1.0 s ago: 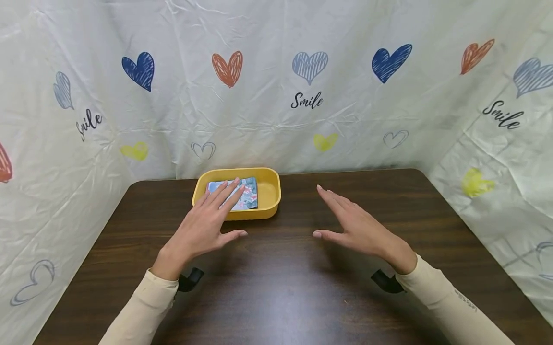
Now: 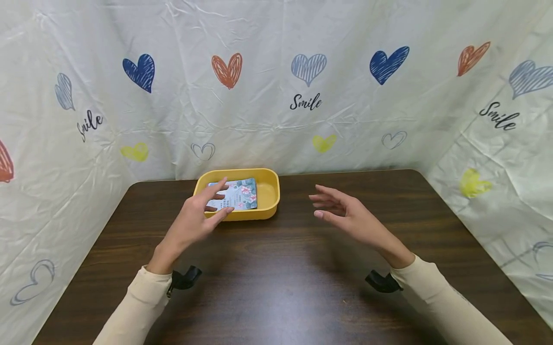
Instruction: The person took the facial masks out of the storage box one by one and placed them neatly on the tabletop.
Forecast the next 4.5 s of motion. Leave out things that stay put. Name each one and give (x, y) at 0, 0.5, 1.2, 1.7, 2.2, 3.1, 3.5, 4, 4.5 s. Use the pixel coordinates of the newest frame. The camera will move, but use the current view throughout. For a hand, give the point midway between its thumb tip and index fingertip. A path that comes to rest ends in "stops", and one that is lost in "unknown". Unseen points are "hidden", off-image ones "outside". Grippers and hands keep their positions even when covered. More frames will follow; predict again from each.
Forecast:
left hand: (236, 196) (229, 191) (220, 190) (209, 190) (197, 190) (200, 199) stops
right hand: (323, 201) (324, 199) (320, 197) (315, 197) (308, 194) (284, 185) (274, 182) (266, 179) (257, 178)

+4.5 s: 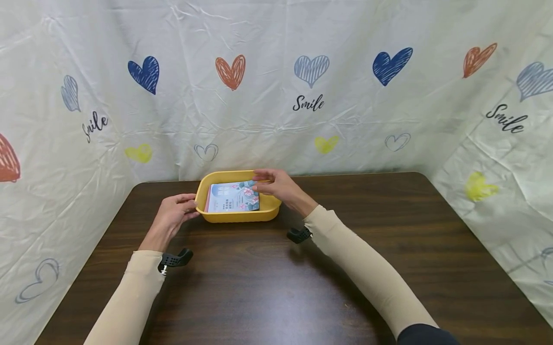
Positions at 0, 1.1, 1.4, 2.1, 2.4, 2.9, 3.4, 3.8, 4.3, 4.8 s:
light blue floral facial mask packet: (234, 196) (234, 196) (233, 197) (231, 196) (229, 195) (228, 194) (233, 192) (237, 190) (244, 187) (253, 186)
right hand: (259, 180) (250, 182) (250, 181) (252, 187) (249, 190) (249, 187) (254, 185) (259, 181) (267, 180) (278, 179)

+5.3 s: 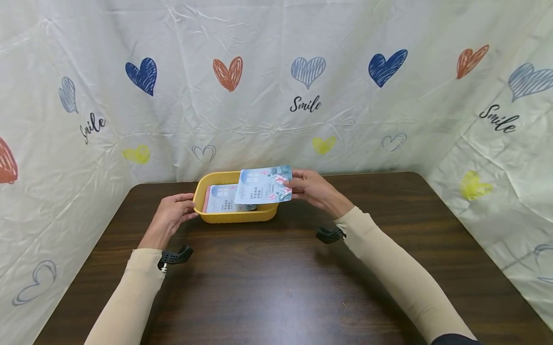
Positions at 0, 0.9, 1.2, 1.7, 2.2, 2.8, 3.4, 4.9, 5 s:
light blue floral facial mask packet: (264, 185) (283, 186) (289, 186) (297, 187) (303, 186) (310, 188) (310, 193) (308, 199) (309, 199)
right hand: (290, 179) (308, 179) (314, 180) (322, 181) (330, 181) (337, 182) (336, 187) stops

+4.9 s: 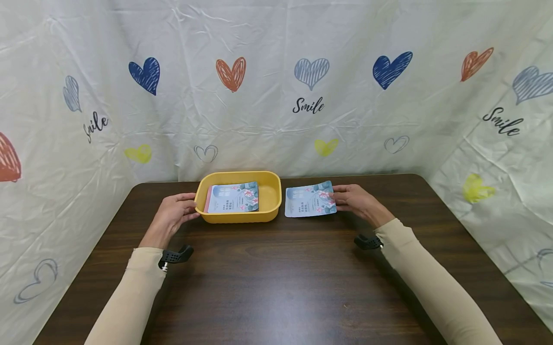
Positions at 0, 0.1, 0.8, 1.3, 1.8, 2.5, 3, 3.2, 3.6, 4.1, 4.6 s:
right hand: (337, 191) (338, 192) (345, 189) (338, 186) (325, 182) (307, 178) (297, 175) (294, 174) (286, 174) (277, 175) (271, 175)

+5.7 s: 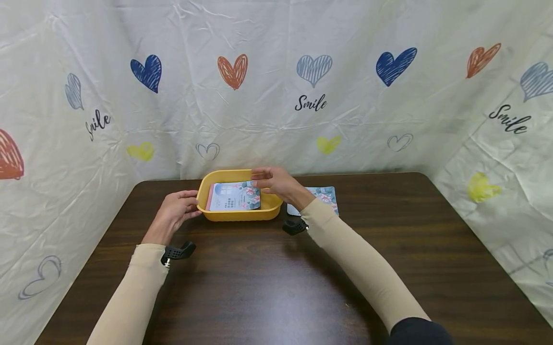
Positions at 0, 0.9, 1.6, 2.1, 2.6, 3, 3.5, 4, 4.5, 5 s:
light blue floral facial mask packet: (236, 196) (236, 196) (232, 195) (230, 195) (229, 195) (228, 195) (231, 194) (236, 191) (241, 190) (247, 188)
right hand: (258, 178) (253, 183) (256, 181) (252, 188) (250, 192) (249, 193) (250, 188) (257, 185) (264, 182) (271, 181)

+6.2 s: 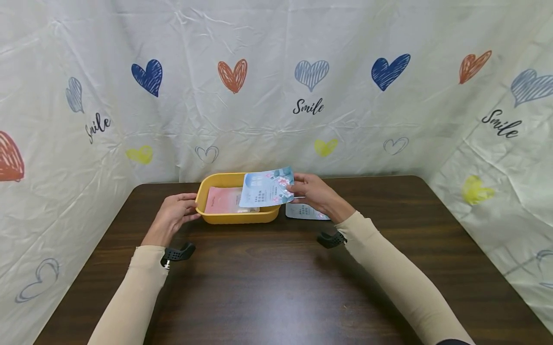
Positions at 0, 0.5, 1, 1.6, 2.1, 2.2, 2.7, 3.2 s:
light blue floral facial mask packet: (267, 188) (279, 187) (288, 188) (307, 190) (322, 191) (325, 191) (339, 193) (353, 196)
right hand: (292, 182) (305, 181) (314, 183) (332, 185) (349, 187) (352, 187) (366, 188) (380, 191)

